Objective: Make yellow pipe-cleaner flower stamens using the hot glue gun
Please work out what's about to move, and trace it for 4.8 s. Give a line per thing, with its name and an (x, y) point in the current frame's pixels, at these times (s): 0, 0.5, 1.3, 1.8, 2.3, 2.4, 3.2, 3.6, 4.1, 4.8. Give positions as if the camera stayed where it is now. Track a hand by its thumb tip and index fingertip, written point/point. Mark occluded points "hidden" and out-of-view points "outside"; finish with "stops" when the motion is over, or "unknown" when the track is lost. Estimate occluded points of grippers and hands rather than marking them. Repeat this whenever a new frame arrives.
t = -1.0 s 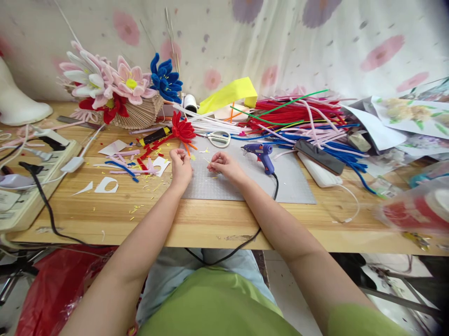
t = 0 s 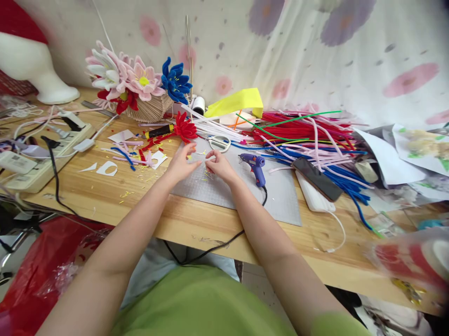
small yellow stamen bundle: hidden hidden (202, 167) (206, 167) (206, 167) (206, 166) (207, 164) (203, 164) (189, 160) (198, 162)
left hand: (201, 163)/(199, 148) (209, 169)/(206, 169) (205, 166)/(201, 167) (209, 169)/(205, 171) (209, 169)/(205, 171) (209, 169)/(204, 171) (209, 167)/(208, 170) (207, 166)/(203, 168) (191, 154)/(190, 156) (202, 163)/(200, 163)
right hand: (206, 163)/(207, 157) (203, 161)/(204, 159) (209, 172)/(209, 173) (208, 171)/(209, 167) (208, 166)/(209, 163) (208, 163)/(209, 161) (206, 164)/(207, 160) (210, 160)/(211, 159) (207, 173)/(203, 169) (208, 159)/(212, 153)

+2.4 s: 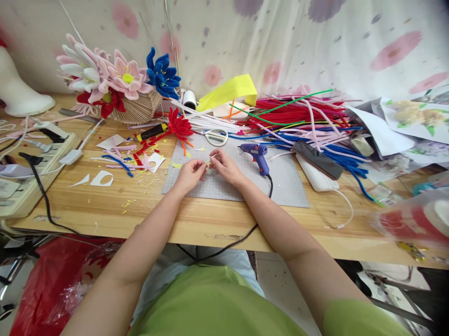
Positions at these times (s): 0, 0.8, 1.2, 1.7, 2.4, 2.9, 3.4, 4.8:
small yellow stamen bundle: (208, 162) (208, 160) (205, 161) (189, 158) (199, 159) (203, 159) stops
left hand: (212, 164)/(206, 167) (212, 163)/(210, 166) (209, 162)/(205, 164) (191, 151)/(189, 154) (204, 159)/(201, 160) (207, 161)/(205, 161) stops
right hand: (210, 158)/(210, 157) (208, 160)/(208, 156) (211, 155)/(212, 154) (209, 169)/(205, 166) (209, 154)/(213, 147) (202, 156)/(208, 152) (201, 159)/(205, 152) (204, 155)/(208, 150)

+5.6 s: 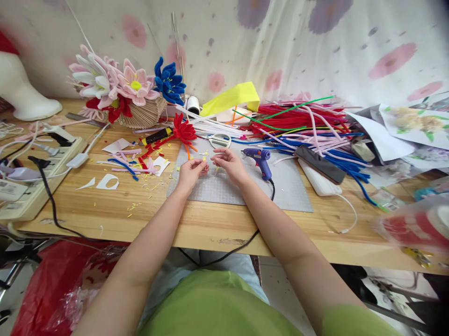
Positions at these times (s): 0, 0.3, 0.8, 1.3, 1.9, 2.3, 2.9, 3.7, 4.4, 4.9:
left hand: (210, 160)/(205, 163) (212, 161)/(208, 164) (212, 162)/(208, 164) (213, 165)/(208, 165) (209, 161)/(204, 163) (210, 160)/(205, 161) (217, 165)/(211, 165) (209, 159)/(204, 162) (213, 163)/(209, 165) (217, 166)/(210, 166)
right hand: (214, 159)/(215, 152) (211, 158)/(216, 152) (209, 159)/(216, 154) (209, 159)/(215, 154) (219, 170)/(216, 163) (220, 166)/(218, 157) (217, 165)/(213, 155) (216, 172)/(211, 164) (214, 166)/(219, 157) (214, 162)/(220, 155)

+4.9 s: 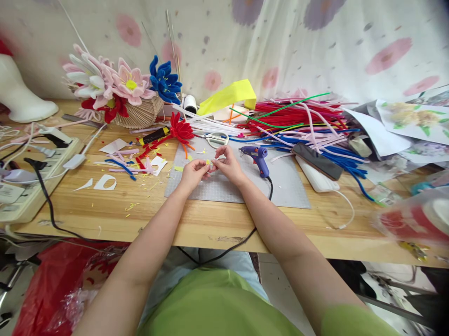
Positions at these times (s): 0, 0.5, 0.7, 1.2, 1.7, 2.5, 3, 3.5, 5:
small yellow stamen bundle: (208, 162) (210, 163) (209, 162) (209, 163) (211, 161) (225, 156) (224, 156) (222, 156) (212, 163)
left hand: (214, 164)/(207, 165) (215, 166)/(212, 167) (213, 165)/(211, 167) (211, 163)/(211, 167) (210, 165)/(207, 166) (220, 184)/(216, 168) (216, 182)/(217, 167) (177, 155)/(176, 148) (213, 162)/(216, 170)
right hand: (211, 161)/(217, 153) (210, 158)/(217, 152) (207, 163)/(214, 153) (209, 162)/(216, 153) (213, 157)/(222, 151) (225, 152)/(235, 148) (224, 152)/(234, 148) (221, 154)/(231, 149) (213, 162)/(220, 153)

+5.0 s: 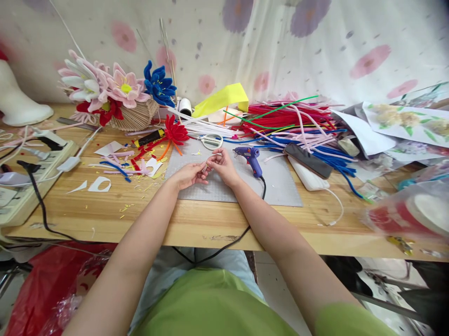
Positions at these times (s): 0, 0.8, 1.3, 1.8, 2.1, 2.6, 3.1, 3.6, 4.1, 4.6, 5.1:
white-handled scissors: (208, 140) (208, 140) (208, 140) (208, 140) (208, 140) (208, 140) (204, 139) (214, 145) (207, 165) stops
small yellow stamen bundle: (206, 163) (207, 163) (205, 163) (200, 158) (196, 155) (193, 155) (190, 154) (188, 154) (189, 155) (193, 153) (193, 153)
left hand: (208, 163)/(210, 170) (210, 163)/(208, 168) (210, 163)/(206, 169) (204, 159)/(201, 164) (198, 156)/(195, 162) (193, 154)/(191, 160) (190, 153)/(188, 159) (189, 152)/(188, 159) (188, 153)/(188, 157) (193, 155)/(192, 160) (192, 154)/(191, 160)
right hand: (207, 162)/(214, 154) (208, 160)/(214, 153) (206, 161)/(212, 153) (209, 156)/(214, 151) (235, 180)/(239, 181) (233, 174)/(235, 174) (211, 141)/(209, 139) (210, 145)/(213, 145) (200, 177)/(208, 167) (196, 174)/(207, 169) (197, 175)/(207, 170)

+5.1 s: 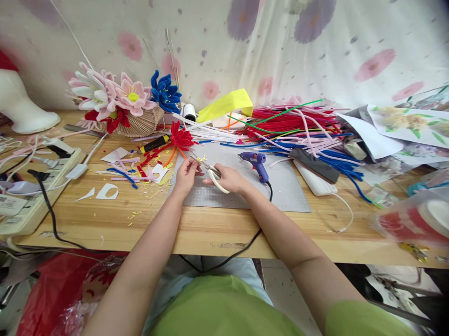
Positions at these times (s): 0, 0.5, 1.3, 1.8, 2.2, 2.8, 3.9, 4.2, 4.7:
white-handled scissors: (212, 172) (211, 172) (212, 171) (199, 170) (189, 165) (220, 154) (226, 162) stops
small yellow stamen bundle: (199, 160) (199, 160) (200, 161) (185, 160) (164, 159) (185, 159) (202, 158) stops
left hand: (199, 160)/(197, 166) (199, 160)/(197, 165) (199, 160)/(197, 164) (184, 160)/(182, 165) (169, 158)/(167, 163) (188, 159)/(186, 164) (200, 158)/(204, 155) (197, 165)/(204, 150) (186, 163)/(185, 146)
right hand: (204, 181)/(213, 176) (203, 181)/(214, 177) (202, 173)/(213, 181) (188, 173)/(202, 180) (178, 167)/(193, 176) (210, 157)/(219, 164) (222, 168)/(226, 168) stops

